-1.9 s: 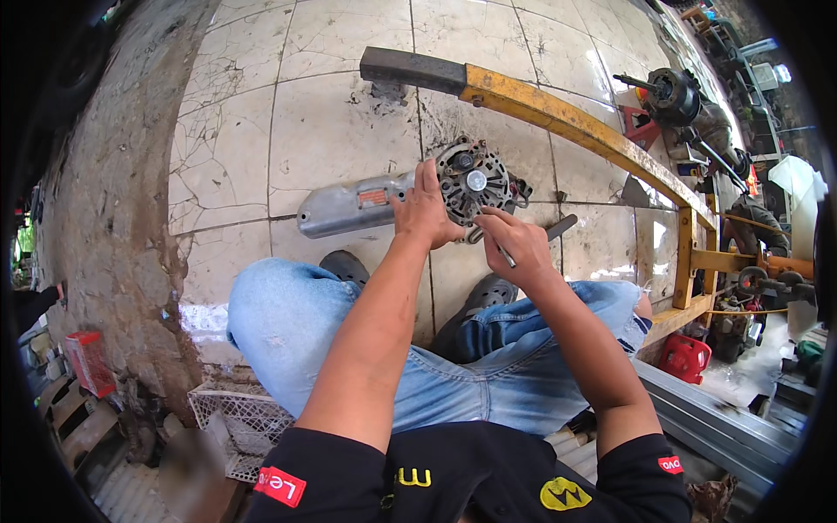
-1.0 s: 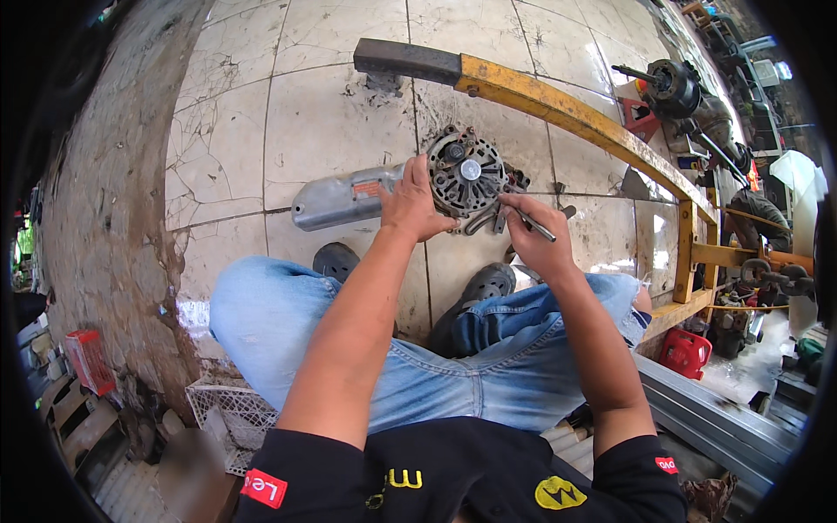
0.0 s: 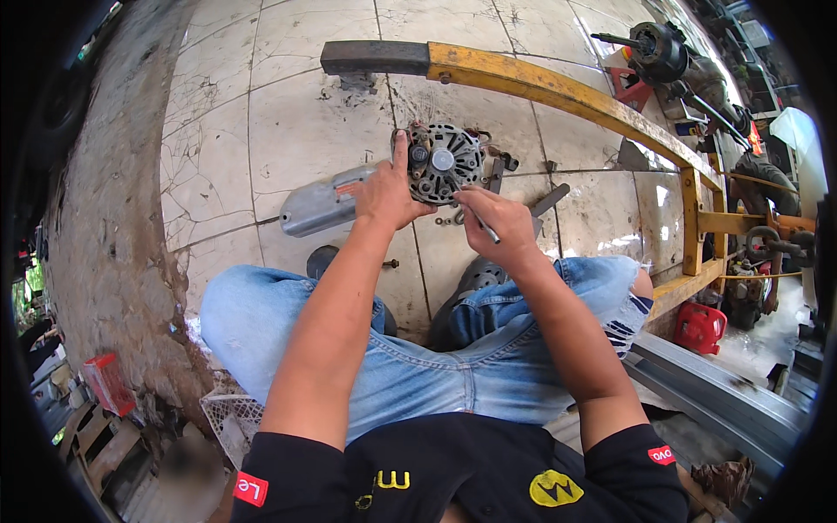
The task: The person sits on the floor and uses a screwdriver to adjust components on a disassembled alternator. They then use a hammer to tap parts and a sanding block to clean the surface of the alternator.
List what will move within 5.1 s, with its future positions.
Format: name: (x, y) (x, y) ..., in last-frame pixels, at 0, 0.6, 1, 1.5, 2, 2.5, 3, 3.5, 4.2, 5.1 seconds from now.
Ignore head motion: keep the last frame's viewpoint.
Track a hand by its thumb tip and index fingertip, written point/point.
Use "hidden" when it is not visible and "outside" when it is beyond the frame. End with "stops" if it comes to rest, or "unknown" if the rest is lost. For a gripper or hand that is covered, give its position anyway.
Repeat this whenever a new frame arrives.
slim metal screwdriver: (483, 224) (486, 233) (484, 228) (493, 231) (489, 228) (498, 235) (512, 217) (513, 209) (468, 195) (511, 180)
right hand: (471, 210)/(460, 197) (472, 216)/(463, 202) (474, 214)/(463, 200) (480, 223)/(470, 209) (480, 215)/(467, 204) (484, 221)/(474, 209) (496, 209)/(489, 198) (494, 205)/(484, 200) (444, 194)/(438, 185) (482, 176)/(477, 169)

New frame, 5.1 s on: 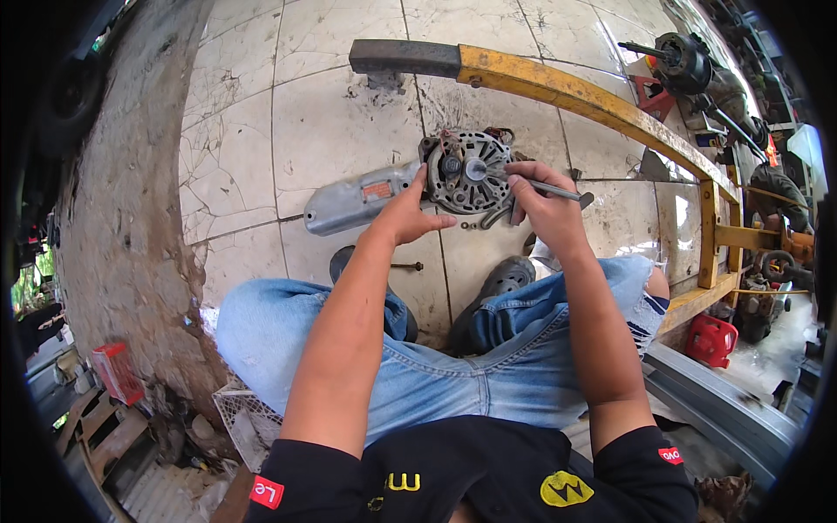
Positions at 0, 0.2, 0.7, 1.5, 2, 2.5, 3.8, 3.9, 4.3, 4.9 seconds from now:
round gray vented alternator: (468, 171) (470, 173) (460, 170) (448, 165) stops
slim metal screwdriver: (539, 186) (554, 180) (540, 174) (536, 181) (547, 179) (536, 184) (526, 197) (524, 183) (517, 200) (509, 200)
left hand: (455, 216)/(420, 165) (466, 203)/(418, 166) (434, 166)/(412, 143) (434, 174)/(406, 140) (426, 166)/(411, 134) (423, 162)/(413, 133) (452, 196)/(406, 134) (454, 196)/(409, 133) (447, 195)/(410, 132) (442, 199)/(420, 125)
right hand: (510, 180)/(505, 173) (536, 169)/(531, 164) (516, 172)/(512, 184) (513, 179)/(508, 183) (532, 172)/(526, 186) (525, 178)/(516, 187) (519, 191)/(510, 186) (518, 187)/(510, 182) (507, 205)/(509, 191) (515, 216)/(508, 197)

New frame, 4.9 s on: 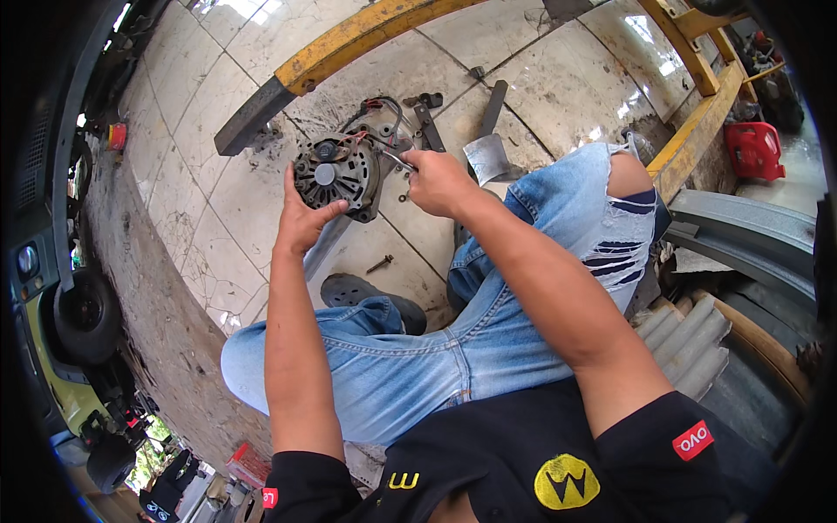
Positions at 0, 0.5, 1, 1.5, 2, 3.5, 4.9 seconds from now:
slim metal screwdriver: (402, 162) (401, 151) (394, 146) (404, 175) (397, 155) (393, 160) (406, 196)
right hand: (414, 173)/(402, 159) (429, 167)/(413, 161) (427, 170)/(407, 159) (423, 201)/(402, 179) (413, 184)/(400, 166) (412, 184)/(398, 163) (424, 198)/(407, 182)

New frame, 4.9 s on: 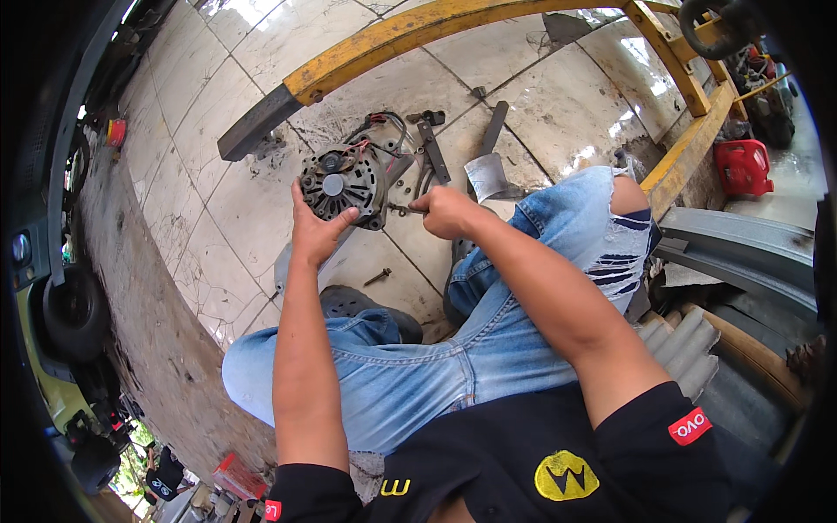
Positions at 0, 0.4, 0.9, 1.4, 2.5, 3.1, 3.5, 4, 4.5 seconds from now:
slim metal screwdriver: (411, 209) (407, 213) (405, 208) (410, 229) (400, 213) (402, 212) (407, 202) stops
right hand: (429, 212)/(412, 196) (424, 220)/(408, 203) (425, 230)/(414, 218) (430, 240)/(427, 238) (428, 227)/(410, 212) (425, 231)/(413, 214) (429, 224)/(422, 218) stops

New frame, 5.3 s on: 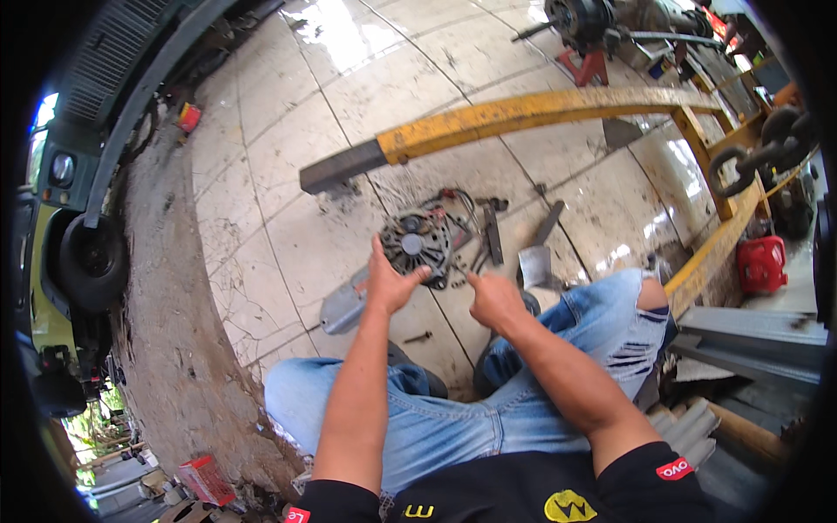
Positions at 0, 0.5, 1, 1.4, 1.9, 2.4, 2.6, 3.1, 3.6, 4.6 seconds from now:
slim metal screwdriver: (467, 275) (472, 284) (475, 261) (467, 293) (479, 243) (479, 280) (484, 241) (478, 269) (487, 247) (475, 271)
left hand: (427, 272)/(373, 235) (429, 272)/(375, 237) (428, 272)/(376, 233) (434, 280)/(374, 235) (430, 287)/(376, 231) (430, 287)/(376, 230) (433, 286)/(378, 231) (425, 284)/(381, 229) stops
right hand: (478, 302)/(473, 290) (483, 302)/(480, 295) (483, 279)/(471, 269) (485, 286)/(473, 277) (489, 273)/(476, 261) (493, 291)/(480, 285) (495, 273)/(488, 266) (494, 275)/(485, 271) (493, 263)/(488, 257) (493, 267)/(484, 261)

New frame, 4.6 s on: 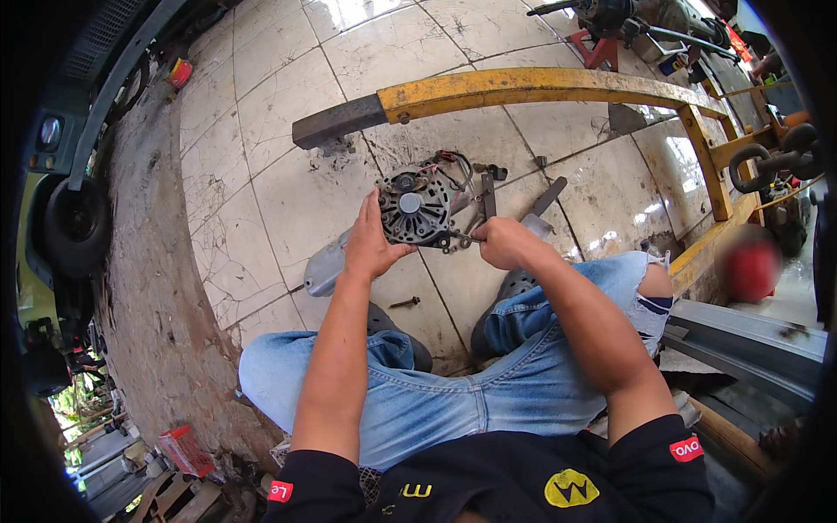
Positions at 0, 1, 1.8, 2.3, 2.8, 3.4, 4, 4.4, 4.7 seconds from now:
slim metal screwdriver: (468, 238) (461, 213) (451, 230) (457, 230) (437, 211) (437, 212) (437, 210) (441, 214) (444, 218)
left hand: (412, 250)/(371, 189) (420, 249)/(370, 187) (418, 252)/(370, 190) (421, 248)/(369, 188) (425, 246)/(370, 186) (425, 248)/(370, 188) (424, 247)/(371, 187) (425, 241)/(376, 183) (428, 237)/(378, 178)
right hand: (488, 235)/(477, 228) (485, 222)/(469, 210) (477, 241)/(458, 226) (484, 243)/(466, 229) (468, 236)/(449, 216) (474, 234)/(450, 216) (476, 230)/(448, 216) (479, 230)/(451, 218) (482, 233)/(454, 218)

